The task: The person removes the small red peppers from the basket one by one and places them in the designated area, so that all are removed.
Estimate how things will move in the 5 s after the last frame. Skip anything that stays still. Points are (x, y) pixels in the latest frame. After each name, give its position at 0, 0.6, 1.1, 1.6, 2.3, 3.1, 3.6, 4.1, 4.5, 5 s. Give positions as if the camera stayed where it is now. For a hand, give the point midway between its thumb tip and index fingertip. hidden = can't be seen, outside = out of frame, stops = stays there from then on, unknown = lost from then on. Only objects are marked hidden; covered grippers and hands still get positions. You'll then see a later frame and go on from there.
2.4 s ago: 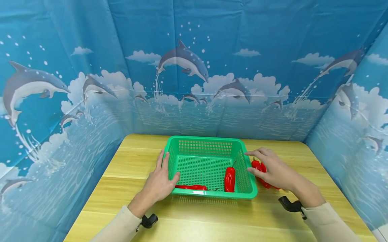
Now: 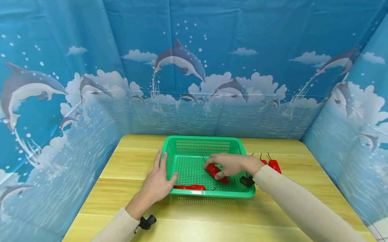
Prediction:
red chili pepper: (217, 174) (213, 172) (213, 172) (214, 173) (216, 173) (216, 169) (216, 167) (219, 165) (224, 162) (229, 160)
right hand: (215, 174) (210, 171) (209, 171) (211, 172) (213, 171) (213, 166) (214, 164) (217, 161) (222, 158) (227, 155)

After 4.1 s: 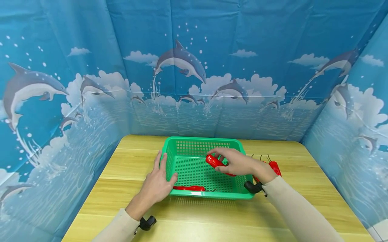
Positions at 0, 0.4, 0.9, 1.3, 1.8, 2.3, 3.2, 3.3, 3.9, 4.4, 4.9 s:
red chili pepper: (219, 165) (223, 162) (229, 161) (232, 159) (235, 158) (238, 156) (247, 156) (248, 156) (253, 158) (258, 160) (264, 161)
right hand: (217, 162) (221, 159) (227, 156) (229, 154) (233, 152) (237, 150) (246, 150) (247, 150) (252, 153) (256, 154) (262, 155)

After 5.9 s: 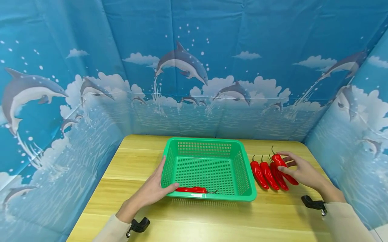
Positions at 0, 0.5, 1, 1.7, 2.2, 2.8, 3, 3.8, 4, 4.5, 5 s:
right hand: (282, 160) (285, 162) (289, 164) (290, 165) (291, 166) (291, 164) (290, 163) (282, 158) (277, 158) (264, 159) (256, 159)

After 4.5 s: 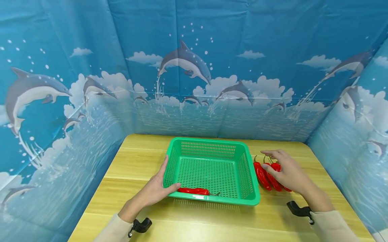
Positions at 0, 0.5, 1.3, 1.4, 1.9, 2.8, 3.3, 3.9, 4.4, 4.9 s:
right hand: (267, 159) (259, 160) (239, 165) (236, 167) (225, 172) (210, 182) (207, 188) (204, 184) (204, 191) (207, 185)

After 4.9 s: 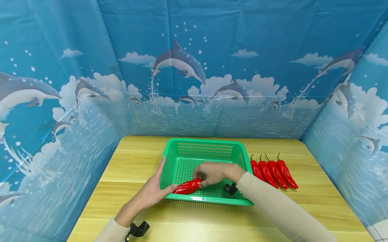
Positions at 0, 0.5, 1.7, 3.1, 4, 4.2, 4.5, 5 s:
red chili pepper: (188, 188) (189, 184) (199, 180) (215, 170) (229, 168) (232, 168) (237, 167) (246, 165)
right hand: (204, 186) (204, 180) (206, 170) (218, 157) (231, 155) (233, 155) (238, 153) (249, 151)

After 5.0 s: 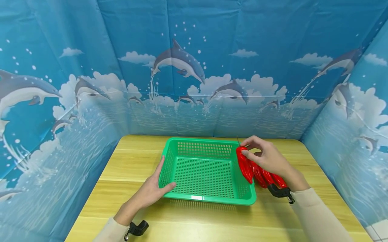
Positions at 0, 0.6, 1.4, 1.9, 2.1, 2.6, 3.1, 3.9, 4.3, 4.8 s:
red chili pepper: (245, 165) (256, 163) (277, 165) (290, 166) (293, 167) (295, 171) (295, 174) stops
right hand: (247, 150) (258, 148) (278, 150) (289, 152) (292, 153) (295, 157) (294, 160) (295, 158) (293, 159) (289, 158)

